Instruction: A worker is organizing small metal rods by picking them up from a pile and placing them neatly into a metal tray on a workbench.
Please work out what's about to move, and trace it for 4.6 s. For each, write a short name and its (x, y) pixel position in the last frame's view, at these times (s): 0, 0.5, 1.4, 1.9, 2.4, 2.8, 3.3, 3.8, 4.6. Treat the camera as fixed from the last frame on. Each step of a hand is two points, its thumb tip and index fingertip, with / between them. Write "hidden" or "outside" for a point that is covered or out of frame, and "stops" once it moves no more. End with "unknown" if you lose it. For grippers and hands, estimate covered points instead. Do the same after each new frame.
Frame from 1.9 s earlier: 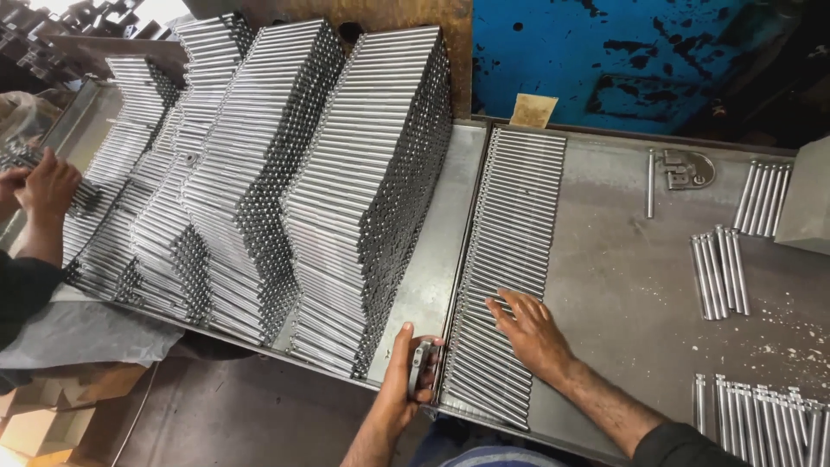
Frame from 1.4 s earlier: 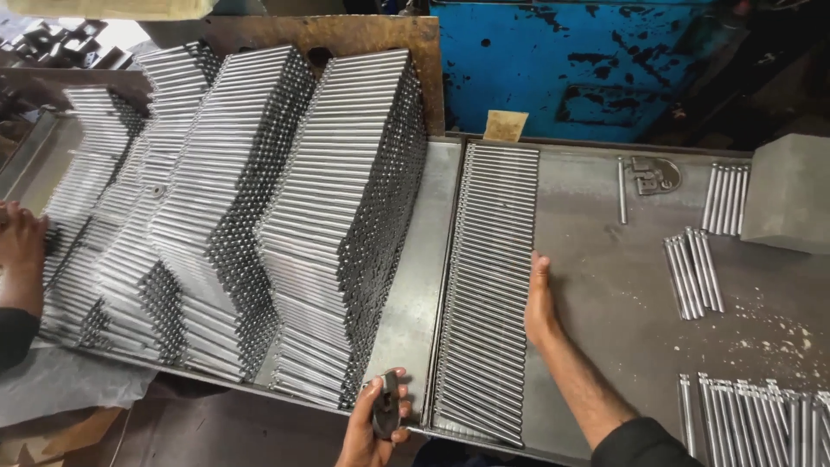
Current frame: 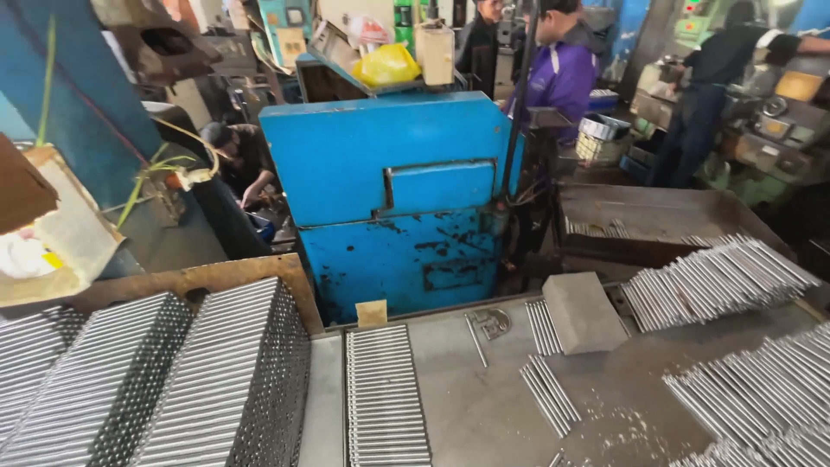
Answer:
bunch of steel rods: outside (498, 463) outside outside outside outside outside outside outside

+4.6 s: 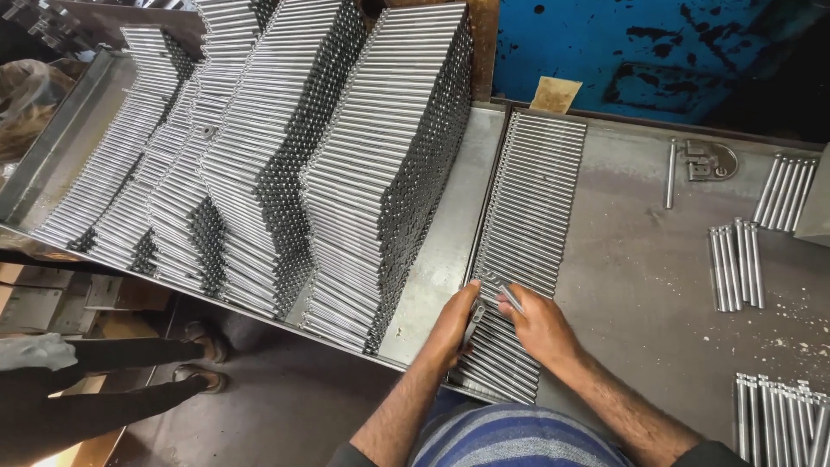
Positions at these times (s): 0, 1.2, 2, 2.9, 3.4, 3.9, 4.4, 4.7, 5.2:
dark metal snap gauge: (472, 326) (472, 333) (471, 325) (425, 335) (426, 334) (426, 328) (424, 327) (421, 329) (416, 328)
bunch of steel rods: (506, 296) (510, 318) (490, 316) hidden hidden hidden hidden hidden hidden
bunch of steel rods: (760, 415) (760, 415) (760, 415) (760, 415) (760, 415) (760, 415) (755, 398) (698, 396) (649, 346)
left hand: (483, 273)/(483, 286) (472, 302)/(495, 312) (476, 290)/(489, 300) (446, 347)/(422, 306) (447, 344)/(420, 304) (448, 338)/(419, 302) (447, 337)/(418, 300) (446, 339)/(414, 300) (437, 334)/(412, 305)
right hand: (499, 306)/(499, 302) (488, 326)/(494, 330) (491, 320)/(480, 320) (517, 304)/(510, 269) (581, 266)/(573, 255) (721, 414)/(774, 416) (722, 394)/(800, 418) (681, 387)/(706, 396) (629, 333)/(624, 324)

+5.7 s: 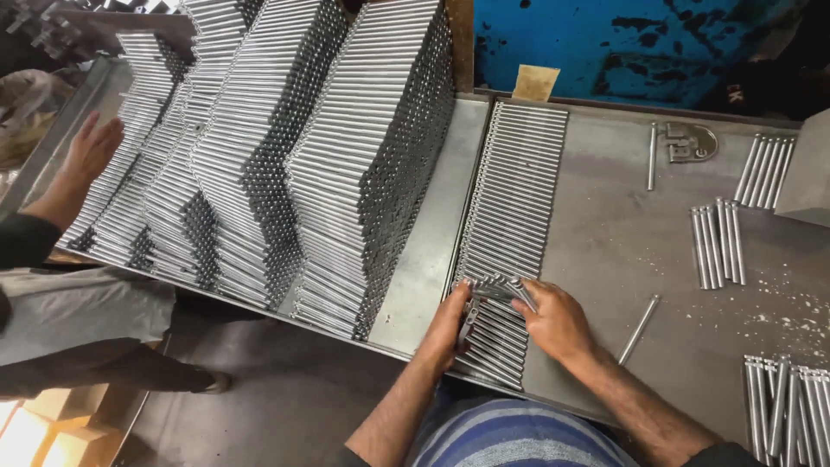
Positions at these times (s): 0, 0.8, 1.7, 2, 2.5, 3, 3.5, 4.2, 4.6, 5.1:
dark metal snap gauge: (466, 322) (436, 335) (451, 329) (455, 327) (446, 342) (443, 330) (445, 342) (469, 324) (430, 321) (443, 320)
bunch of steel rods: (501, 289) (640, 253) (503, 289) (492, 305) (489, 283) (482, 309) (675, 244) (506, 305) (508, 308) (468, 300)
left hand: (473, 277)/(480, 291) (429, 297)/(455, 315) (450, 283)/(470, 307) (444, 274)/(474, 302) (470, 309)/(467, 305) (470, 303)/(465, 301) (451, 317)/(466, 311) (491, 341)/(485, 300) (440, 306)/(439, 292) (467, 316)/(462, 295)
right hand: (512, 302)/(512, 291) (617, 262)/(617, 255) (502, 304)/(499, 302) (483, 320)/(483, 323) (482, 297)/(481, 290) (481, 320)/(485, 325) (666, 248)/(678, 259) (486, 318)/(489, 319) (502, 322)/(504, 325) (467, 309)/(466, 311)

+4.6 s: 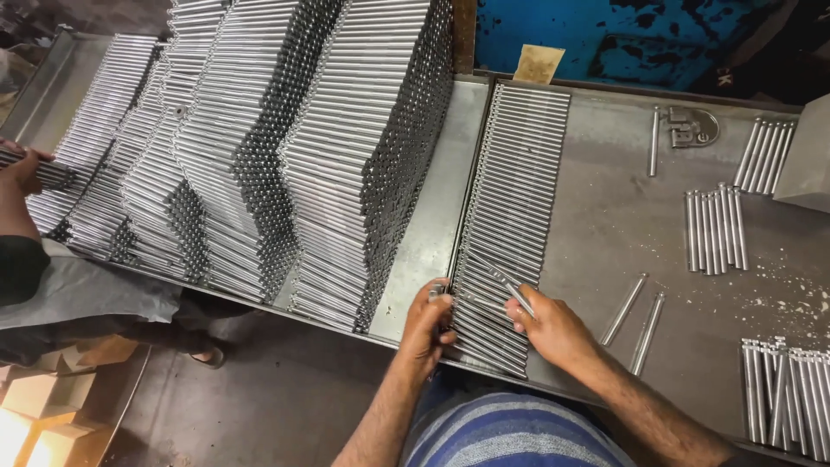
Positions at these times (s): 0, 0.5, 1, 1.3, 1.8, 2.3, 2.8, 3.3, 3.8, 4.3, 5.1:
dark metal snap gauge: (440, 311) (453, 310) (455, 311) (442, 305) (463, 300) (440, 309) (417, 312) (417, 307) (418, 307) (422, 301) (483, 337)
bunch of steel rods: (517, 296) (478, 289) (504, 297) (492, 276) (459, 298) hidden hidden hidden hidden hidden hidden
bunch of steel rods: (764, 390) (764, 390) (764, 390) (764, 390) (764, 390) (764, 390) (764, 390) (761, 362) (693, 363) (657, 306) (660, 307)
left hand: (451, 296)/(447, 281) (479, 307)/(471, 284) (474, 309)/(467, 290) (457, 308)/(455, 290) (492, 312)/(478, 285) (464, 303)/(455, 286) (428, 311)/(431, 293) (440, 323)/(418, 276) (446, 320)/(420, 277) (445, 315)/(416, 273) (461, 307)/(498, 309)
right hand: (512, 311)/(514, 313) (478, 299)/(476, 301) (488, 304)/(478, 303) (510, 280)/(493, 273) (479, 309)/(476, 324) (482, 285)/(479, 271) (540, 275)/(560, 260) (733, 388)/(795, 372) (678, 338)/(705, 360) (656, 291)/(650, 270) (651, 292)/(637, 279)

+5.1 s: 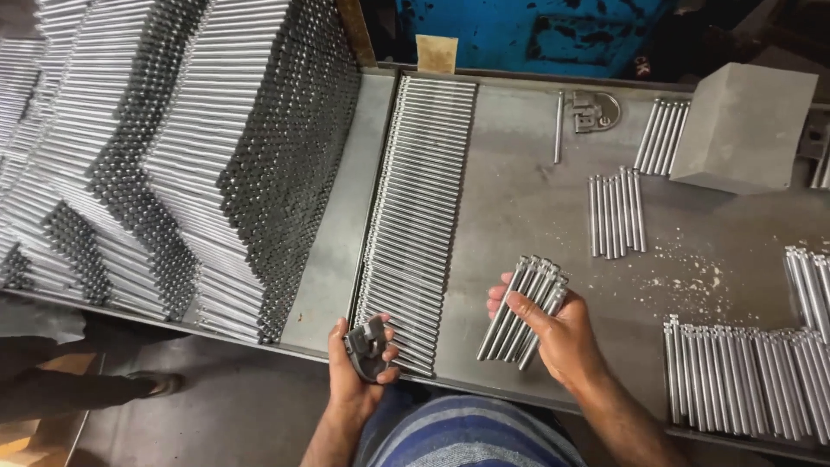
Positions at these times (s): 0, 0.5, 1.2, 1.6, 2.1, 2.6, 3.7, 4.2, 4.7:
dark metal snap gauge: (367, 348) (363, 328) (361, 327) (362, 333) (362, 327) (323, 333) (330, 343) (326, 347) (340, 342)
bunch of steel rods: (524, 309) (530, 309) (492, 294) (451, 283) (377, 310) (361, 286) (335, 310) (348, 305) (332, 331)
left hand: (343, 319)/(384, 317) (342, 298)/(385, 302) (341, 295)/(381, 303) (361, 299)/(382, 304) (362, 297)/(383, 302) (312, 288)/(346, 307) (324, 293)/(355, 311) (321, 306)/(347, 324) (337, 315)/(362, 322)
right hand: (511, 295)/(504, 281) (531, 309)/(515, 279) (490, 291)/(488, 284) (448, 293)/(446, 290) (387, 322)/(389, 326) (406, 297)/(398, 281) (388, 317)/(368, 295) (391, 306)/(381, 296) (354, 338)/(354, 339)

